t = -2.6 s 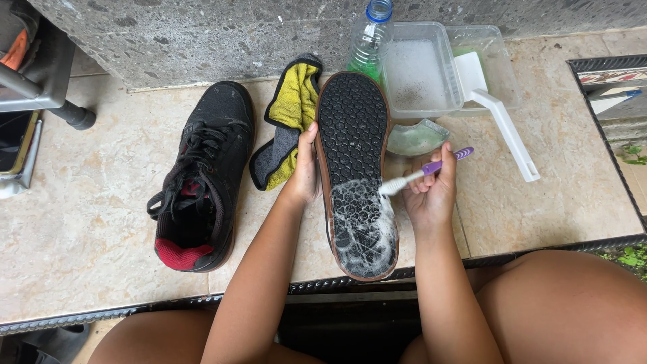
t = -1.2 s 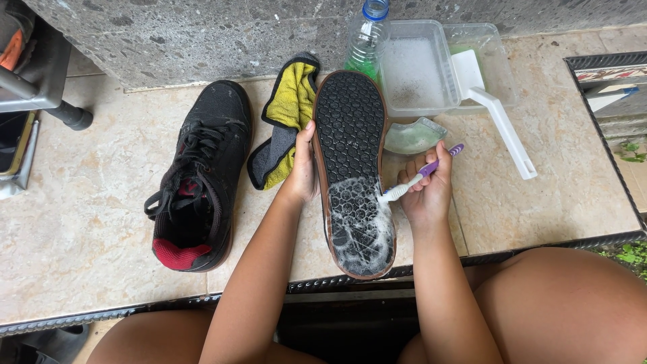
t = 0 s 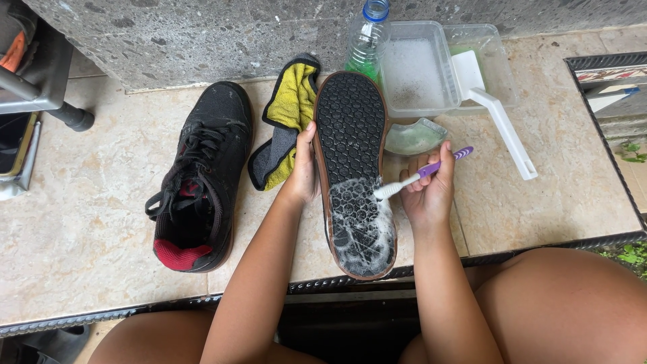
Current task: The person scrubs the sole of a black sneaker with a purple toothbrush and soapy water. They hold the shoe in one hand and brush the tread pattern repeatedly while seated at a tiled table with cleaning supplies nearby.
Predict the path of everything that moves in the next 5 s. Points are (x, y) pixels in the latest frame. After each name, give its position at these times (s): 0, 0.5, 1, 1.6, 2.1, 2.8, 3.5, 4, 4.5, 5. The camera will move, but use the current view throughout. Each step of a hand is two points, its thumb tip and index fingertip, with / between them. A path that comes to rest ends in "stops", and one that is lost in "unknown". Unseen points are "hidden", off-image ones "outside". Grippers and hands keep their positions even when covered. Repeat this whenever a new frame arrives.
right hand: (452, 147)/(434, 167) (451, 145)/(435, 167) (449, 146)/(435, 168) (451, 147)/(434, 166) (453, 144)/(433, 159) (448, 145)/(431, 167) (447, 142)/(427, 159) (434, 139)/(420, 158) (439, 140)/(426, 159) (441, 143)/(429, 160)

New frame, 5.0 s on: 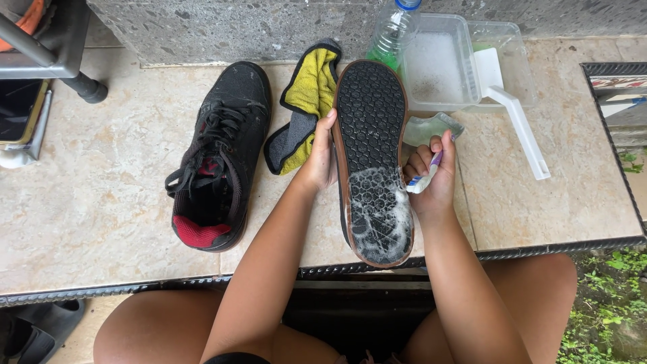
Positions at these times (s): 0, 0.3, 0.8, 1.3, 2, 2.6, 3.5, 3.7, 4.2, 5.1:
purple and white toothbrush: (434, 165) (434, 164) (436, 163) (437, 161) (438, 162) (437, 162) (436, 162) (434, 164) (438, 163) (444, 182)
right hand: (449, 136)/(437, 152) (450, 135)/(436, 151) (452, 136)/(438, 151) (450, 134)/(438, 149) (453, 135)/(440, 149) (450, 136)/(438, 149) (449, 134)/(438, 149) (449, 131)/(436, 147) (455, 134)/(439, 147) (474, 147)/(456, 170)

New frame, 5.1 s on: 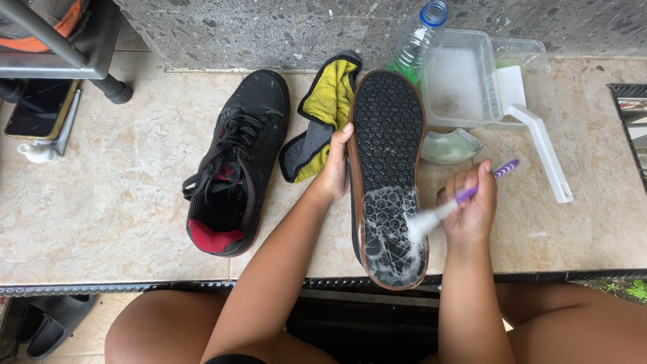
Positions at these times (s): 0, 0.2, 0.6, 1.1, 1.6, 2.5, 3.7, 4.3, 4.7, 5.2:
purple and white toothbrush: (461, 198) (452, 201) (454, 194) (452, 206) (453, 198) (438, 197) (442, 187) (458, 184) (454, 177) (450, 178)
right hand: (494, 165)/(475, 186) (479, 164)/(464, 189) (482, 165)/(464, 188) (488, 170)/(463, 198) (480, 165)/(458, 191) (453, 162)/(440, 186) (471, 160)/(448, 180) (503, 166)/(474, 172) (484, 162)/(500, 157) (489, 160)/(497, 163)

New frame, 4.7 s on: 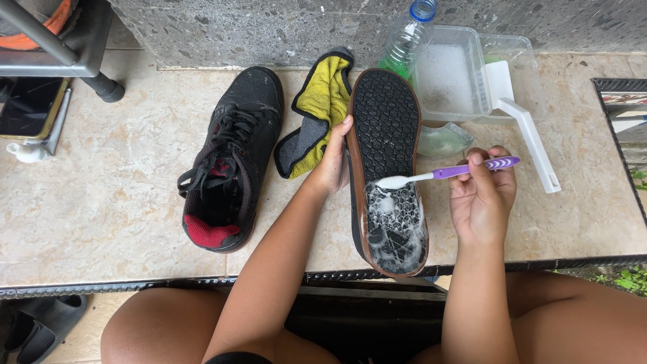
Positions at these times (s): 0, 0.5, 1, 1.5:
purple and white toothbrush: (446, 173) (442, 174) (433, 175) (430, 176)
right hand: (475, 158)/(490, 152) (480, 155)/(487, 158) (468, 152)/(478, 155) (462, 151)/(473, 152)

